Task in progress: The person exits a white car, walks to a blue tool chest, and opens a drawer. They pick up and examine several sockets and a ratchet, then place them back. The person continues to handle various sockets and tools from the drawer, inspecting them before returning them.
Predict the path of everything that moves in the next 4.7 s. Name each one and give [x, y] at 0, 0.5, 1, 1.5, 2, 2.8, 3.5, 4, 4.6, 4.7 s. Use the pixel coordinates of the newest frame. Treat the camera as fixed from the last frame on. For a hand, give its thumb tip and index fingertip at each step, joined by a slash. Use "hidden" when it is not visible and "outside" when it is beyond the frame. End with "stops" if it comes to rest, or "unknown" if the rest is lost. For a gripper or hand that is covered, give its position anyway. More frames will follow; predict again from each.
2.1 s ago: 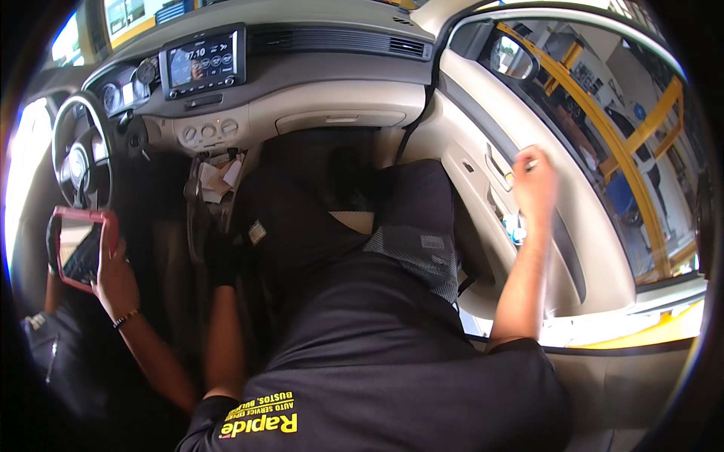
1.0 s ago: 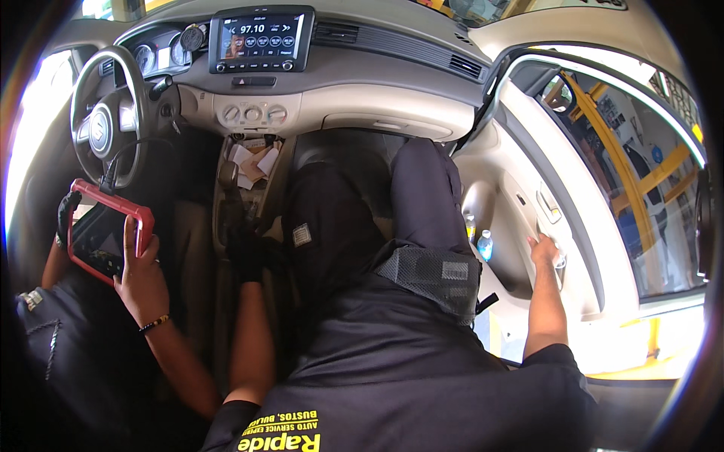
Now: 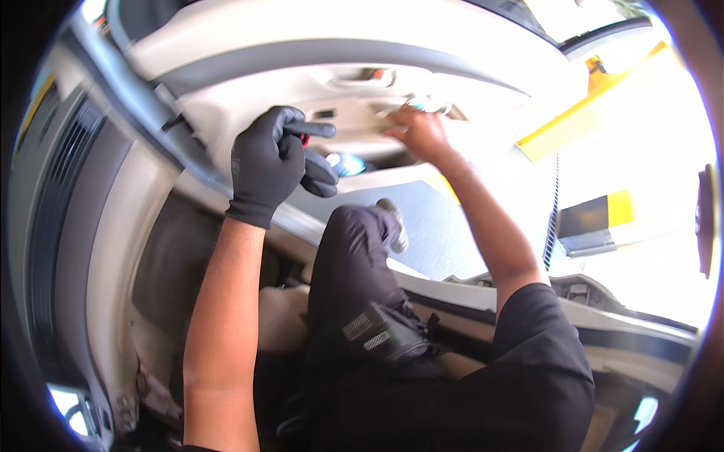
white car door: [351, 73] [385, 58] outside [497, 4] outside [498, 34] [259, 353] stops
left hand: [285, 136]/[293, 118] [474, 80]/[490, 75] [554, 105]/[563, 105] [507, 70]/[511, 67] [547, 67]/[546, 67] [508, 53]/[501, 50] [511, 122]/[511, 129] [375, 10]/[370, 16] [275, 84]/[272, 100] [254, 71]/[248, 86]
right hand: [385, 135]/[390, 117] [393, 151]/[390, 132] [428, 170]/[421, 168] [451, 241]/[447, 243] [503, 222]/[499, 227] [533, 156]/[534, 161] [510, 106]/[513, 107] [461, 62]/[468, 63] [386, 36]/[389, 41] [367, 28]/[370, 33]

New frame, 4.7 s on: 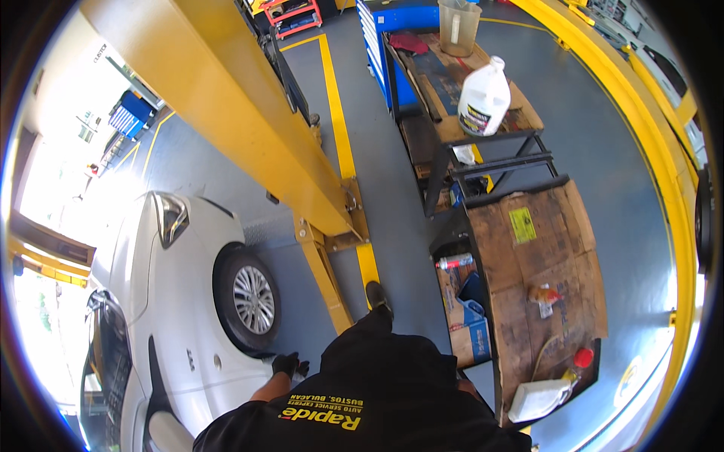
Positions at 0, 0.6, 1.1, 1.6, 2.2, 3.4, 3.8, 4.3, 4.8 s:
pink phone: hidden [426, 178] [399, 67] outside [440, 11] outside stops
left hand: [302, 356]/[293, 358] [371, 148]/[367, 148] [346, 96]/[342, 100] [319, 69]/[321, 72] [329, 17]/[331, 19] outside [321, 1]/[323, 4] [326, 3]/[326, 7] [317, 4]/[317, 4]
right hand: [449, 380]/[453, 379] [421, 180]/[425, 173] [403, 76]/[403, 72] [430, 5]/[436, 2] [440, 16]/[451, 14] outside [324, 3]/[326, 3] outside [327, 17]/[330, 17]

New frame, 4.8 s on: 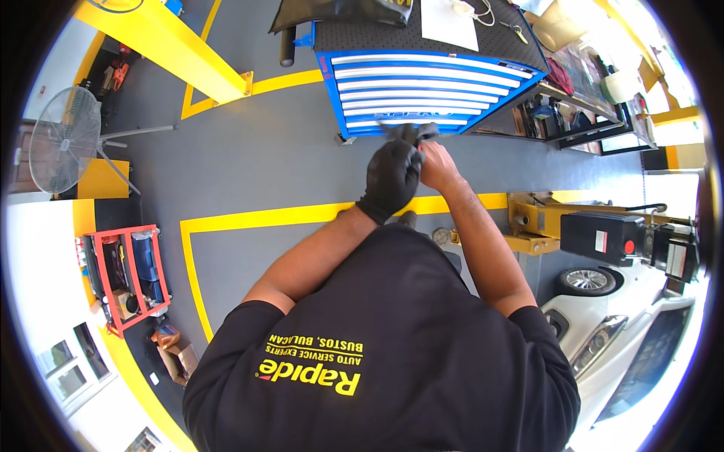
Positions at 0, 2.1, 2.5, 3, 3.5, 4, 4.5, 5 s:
blue drawer of wrenches: [428, 71] [428, 71] [428, 71] [428, 71] [428, 71] [428, 71] [428, 87] [431, 105]
left hand: [411, 156]/[408, 156] [479, 193]/[474, 188] [454, 184]/[451, 178] [457, 204]/[449, 201] [463, 183]/[462, 169] [465, 169]/[462, 165] [358, 85]/[358, 83] [360, 138]/[363, 140]
right hand: [409, 152]/[406, 145] [441, 145]/[440, 135] [424, 195]/[422, 179] [432, 210]/[426, 191] [440, 194]/[445, 167] [434, 176]/[441, 171] [501, 232]/[500, 235] [491, 142]/[507, 124]

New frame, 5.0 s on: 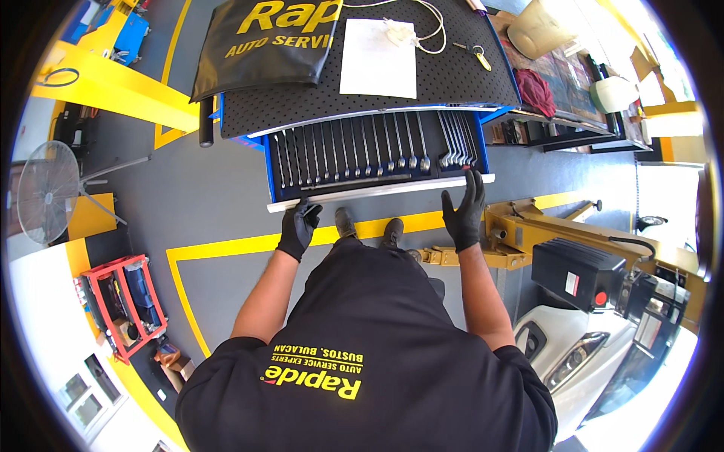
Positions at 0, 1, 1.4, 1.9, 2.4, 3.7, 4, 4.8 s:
blue drawer of sockets and ratchets: [377, 112] [381, 129] [383, 160] [384, 191] [379, 184] stops
black cloth: hidden hidden [442, 151] [445, 206] [484, 209] [469, 213] [463, 213] [422, 191]
long chrome socket extension bar: hidden hidden [356, 224] [356, 224] [356, 224] [366, 203] [367, 205] [394, 242]
left hand: [304, 196]/[308, 197] [282, 119]/[286, 112] [296, 205]/[311, 215] [322, 246]/[310, 255] [303, 212]/[293, 212] [364, 220]/[362, 209] [370, 222]/[367, 214] [404, 259]/[398, 246]
right hand: [446, 195]/[466, 175] [446, 207]/[467, 185] [496, 250]/[506, 238] [448, 216]/[447, 204] [501, 221]/[496, 204] [461, 216]/[471, 194] [448, 223]/[475, 202] [411, 213]/[410, 199]

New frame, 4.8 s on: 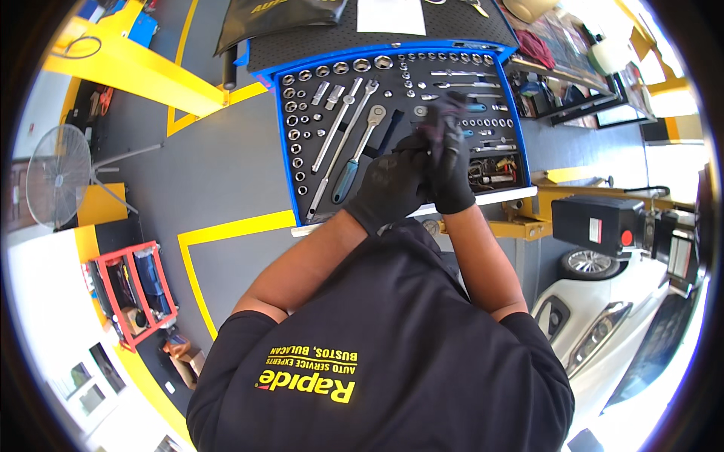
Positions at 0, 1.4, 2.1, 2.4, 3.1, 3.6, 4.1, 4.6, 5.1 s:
black cloth: [441, 127] [475, 150] [460, 185] [326, 200] [325, 236] [366, 160] [385, 139] [433, 133] [442, 147]
long chrome socket extension bar: [421, 153] [398, 186] [428, 158] [303, 201] [230, 196] [327, 193] [358, 138] [349, 195] [368, 189]
left hand: [431, 178]/[425, 163] [378, 233]/[385, 239] [331, 193]/[344, 182] [258, 131]/[274, 134] [182, 136]/[189, 118] [288, 132]/[304, 117] [350, 212]/[344, 195] [338, 237]/[345, 238] [335, 223]/[342, 236]
right hand: [435, 128]/[432, 118] [496, 119]/[454, 158] [414, 184]/[413, 154] [315, 229]/[295, 201] [316, 254]/[288, 224] [347, 167]/[331, 135] [345, 158]/[345, 119] [365, 151]/[391, 130] [448, 149]/[445, 132]

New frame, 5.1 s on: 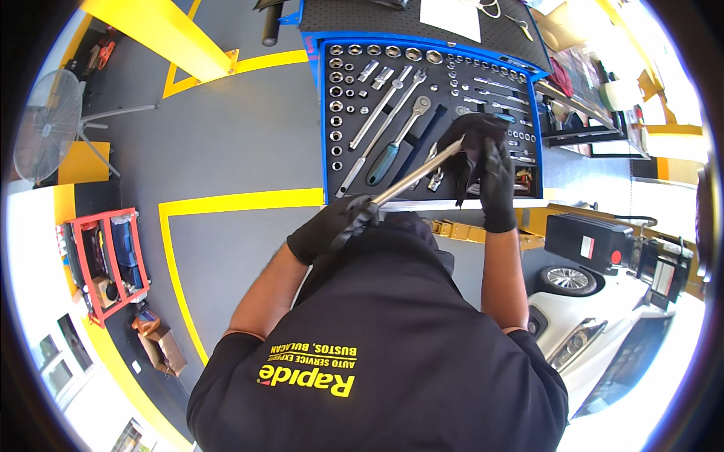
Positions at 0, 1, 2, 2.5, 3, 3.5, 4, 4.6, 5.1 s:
black cloth: [469, 147] [492, 163] [440, 133] [447, 192] [423, 183] [396, 173] [381, 170] stops
long chrome socket extension bar: [421, 173] [422, 141] [420, 149] [423, 141] stops
left hand: [377, 204]/[379, 219] [389, 183]/[384, 175] [389, 182]/[393, 175] [389, 171]/[386, 153] [340, 148]/[333, 134] [328, 149]/[306, 137] [329, 144]/[315, 141] [337, 162]/[331, 137] [339, 155]/[336, 127]
right hand: [487, 150]/[484, 134] [503, 159]/[502, 147] [431, 126]/[422, 112] [440, 186]/[429, 172] [420, 183]/[408, 168] [394, 177]/[387, 156] [369, 166]/[362, 142] [374, 167]/[364, 146] [372, 166]/[368, 146]

